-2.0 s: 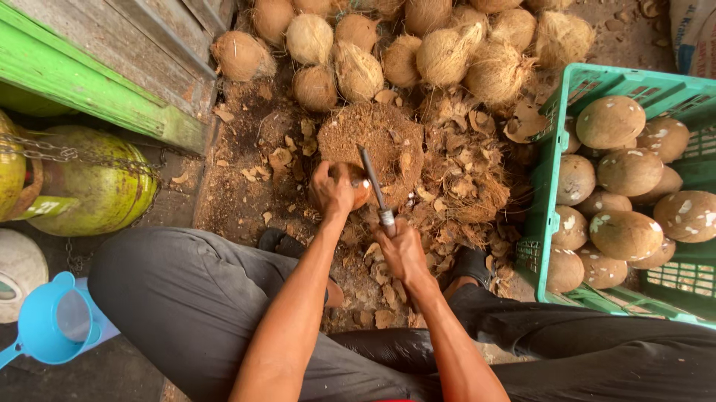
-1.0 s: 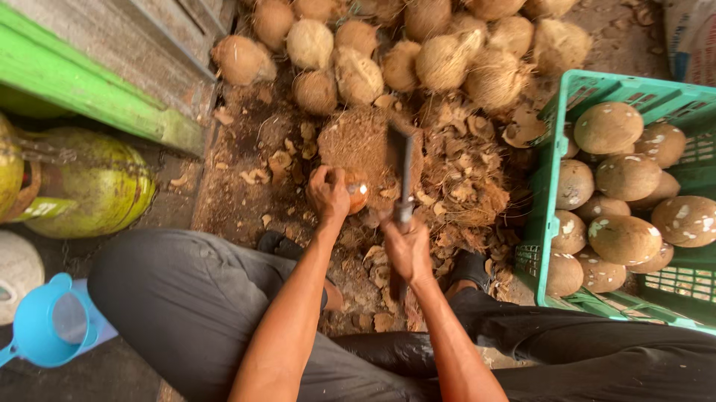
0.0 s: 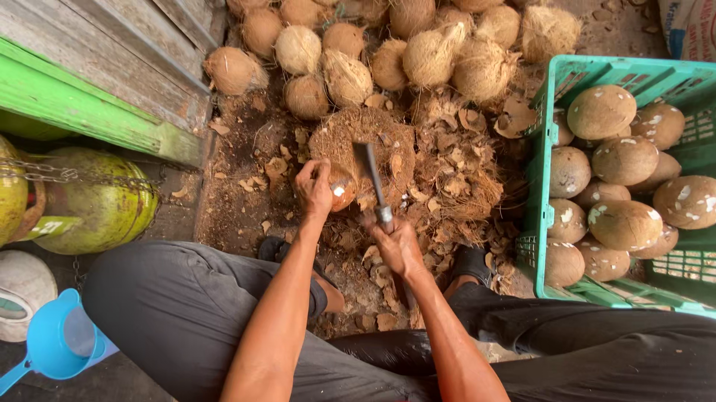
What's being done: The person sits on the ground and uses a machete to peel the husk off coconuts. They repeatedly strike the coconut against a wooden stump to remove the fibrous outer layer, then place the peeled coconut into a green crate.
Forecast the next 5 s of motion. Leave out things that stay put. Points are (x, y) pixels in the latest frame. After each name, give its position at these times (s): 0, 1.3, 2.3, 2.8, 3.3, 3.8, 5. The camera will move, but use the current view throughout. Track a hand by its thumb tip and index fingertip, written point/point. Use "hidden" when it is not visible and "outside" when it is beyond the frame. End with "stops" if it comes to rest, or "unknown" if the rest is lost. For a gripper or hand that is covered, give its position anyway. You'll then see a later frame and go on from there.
machete with dark wooden handle: (384, 213) (380, 215) (402, 206) (402, 208) (378, 214) (385, 214) (400, 202)
small brown coconut with white chipped spots: (333, 188) (336, 187) (361, 179) (359, 180) (333, 186) stops
left hand: (326, 160)/(330, 168) (332, 161)/(330, 173) (364, 153)/(361, 165) (358, 152)/(358, 162) (315, 160)/(323, 164) (328, 160)/(334, 170) (334, 157)/(331, 168)
right hand: (373, 224)/(374, 232) (375, 228)/(380, 236) (385, 218)/(392, 236) (387, 217)/(391, 233) (368, 230)/(374, 243) (372, 227)/(381, 241) (386, 211)/(393, 231)

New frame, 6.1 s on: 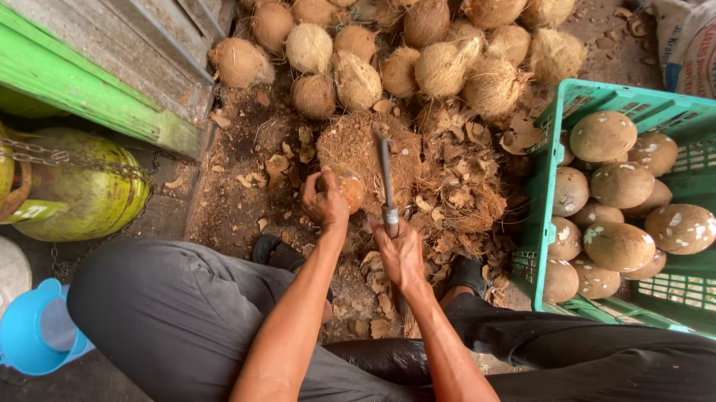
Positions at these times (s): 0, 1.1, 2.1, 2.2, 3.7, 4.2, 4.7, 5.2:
machete with dark wooden handle: (390, 214) (400, 217) (391, 213) (402, 209) (409, 216) (397, 215) (386, 214) (390, 226)
small brown coconut with white chipped spots: (340, 191) (348, 186) (350, 184) (352, 184) (363, 183) (362, 182) (344, 191) (353, 199)
left hand: (326, 168)/(332, 181) (351, 163)/(344, 163) (349, 156)/(349, 170) (352, 157)/(352, 169) (372, 157)/(368, 171) (368, 157)/(366, 173) (351, 167)/(342, 169) (351, 179)/(347, 180)
right hand: (377, 228)/(383, 244) (387, 229)/(391, 233) (382, 222)/(385, 239) (387, 219)/(394, 239) (396, 222)/(401, 238) (383, 228)/(394, 247) (374, 227)/(377, 232) (382, 241)/(383, 249)

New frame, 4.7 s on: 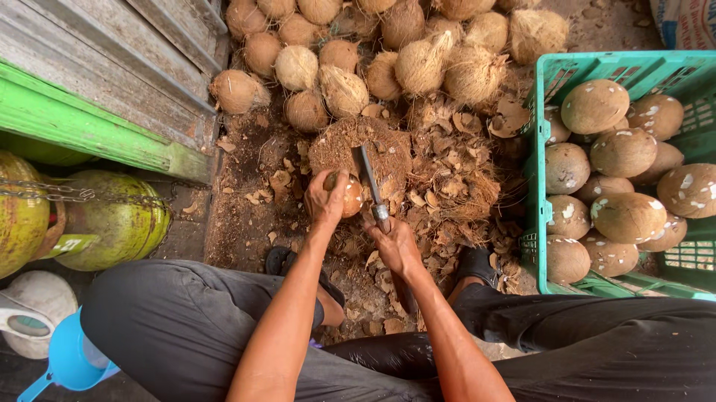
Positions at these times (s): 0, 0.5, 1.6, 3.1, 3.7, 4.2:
machete with dark wooden handle: (380, 211) (386, 223) (418, 216) (377, 214) (396, 206) (405, 208)
small brown coconut with white chipped spots: (340, 195) (348, 202) (334, 196) (336, 196) (349, 188) (355, 187)
left hand: (343, 171)/(337, 175) (343, 183)/(341, 184) (342, 183)/(326, 178) (326, 167)/(331, 179) (341, 159)/(341, 176) (351, 162)/(356, 172)
right hand: (370, 225)/(374, 230) (380, 238)/(381, 246) (414, 227)/(416, 232) (367, 222)/(370, 231) (382, 220)/(388, 232) (389, 218)/(396, 234)

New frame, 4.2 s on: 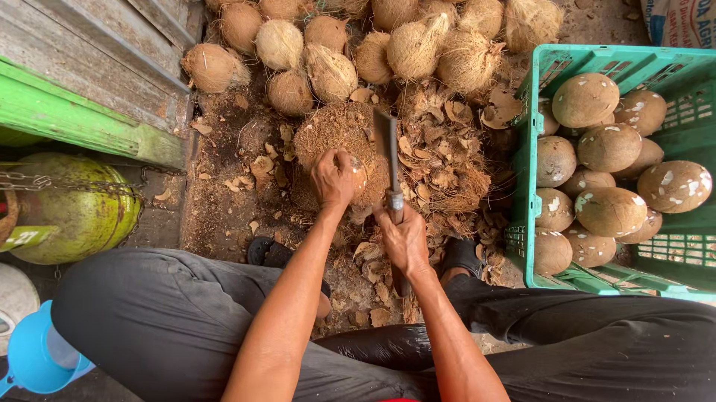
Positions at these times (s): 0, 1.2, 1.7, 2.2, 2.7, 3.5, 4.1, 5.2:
machete with dark wooden handle: (395, 200) (383, 204) (402, 194) (379, 208) (385, 204) (439, 189) (386, 203) (385, 203)
small brown coconut with white chipped spots: (343, 176) (345, 176) (343, 174) (342, 176) (340, 168) (331, 163) (325, 172) (344, 176)
left hand: (339, 150)/(344, 161) (344, 146)/(345, 161) (341, 146)/(345, 157) (353, 150)/(339, 151) (358, 162)/(339, 151) (346, 162)/(326, 141) (340, 162)/(319, 148) (346, 148)/(345, 159)
right hand: (379, 210)/(386, 227) (373, 217)/(372, 226) (379, 204)/(379, 218) (367, 222)/(377, 238) (374, 221)/(386, 231) (427, 203)/(432, 206) (380, 213)/(388, 224) (373, 211)/(379, 225)

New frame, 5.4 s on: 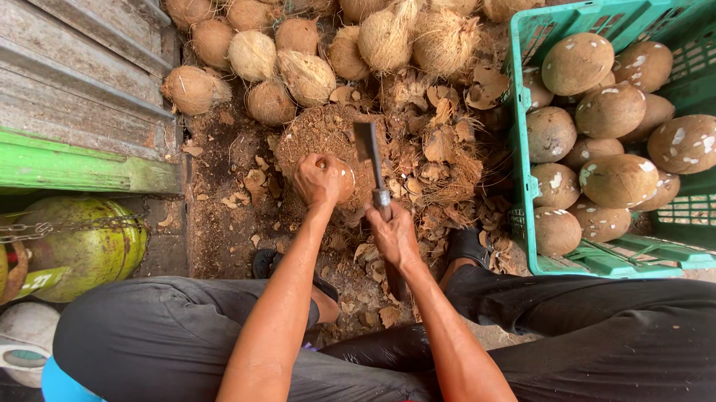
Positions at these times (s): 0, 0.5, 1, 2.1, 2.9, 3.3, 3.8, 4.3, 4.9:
machete with dark wooden handle: (383, 198) (385, 195) (386, 197) (373, 200) (378, 212) (376, 209) (372, 202) (371, 209) (351, 219)
small brown coconut with white chipped spots: (332, 180) (329, 179) (329, 179) (323, 179) (330, 183) (331, 181) (331, 183) (330, 185) (306, 198)
left hand: (327, 155)/(327, 165) (325, 153)/(327, 162) (323, 156)/(325, 165) (331, 160)/(319, 164) (329, 158)/(330, 164) (329, 158)/(327, 164) (330, 157)/(329, 165) (327, 160)/(326, 161) (299, 173)/(302, 179)
right hand: (367, 207)/(379, 223) (365, 209)/(367, 223) (363, 209)/(363, 222) (362, 215)/(367, 226) (365, 220)/(372, 234) (366, 222)/(372, 233) (363, 217)/(361, 227) (363, 222)/(368, 238) (351, 236)/(356, 243)

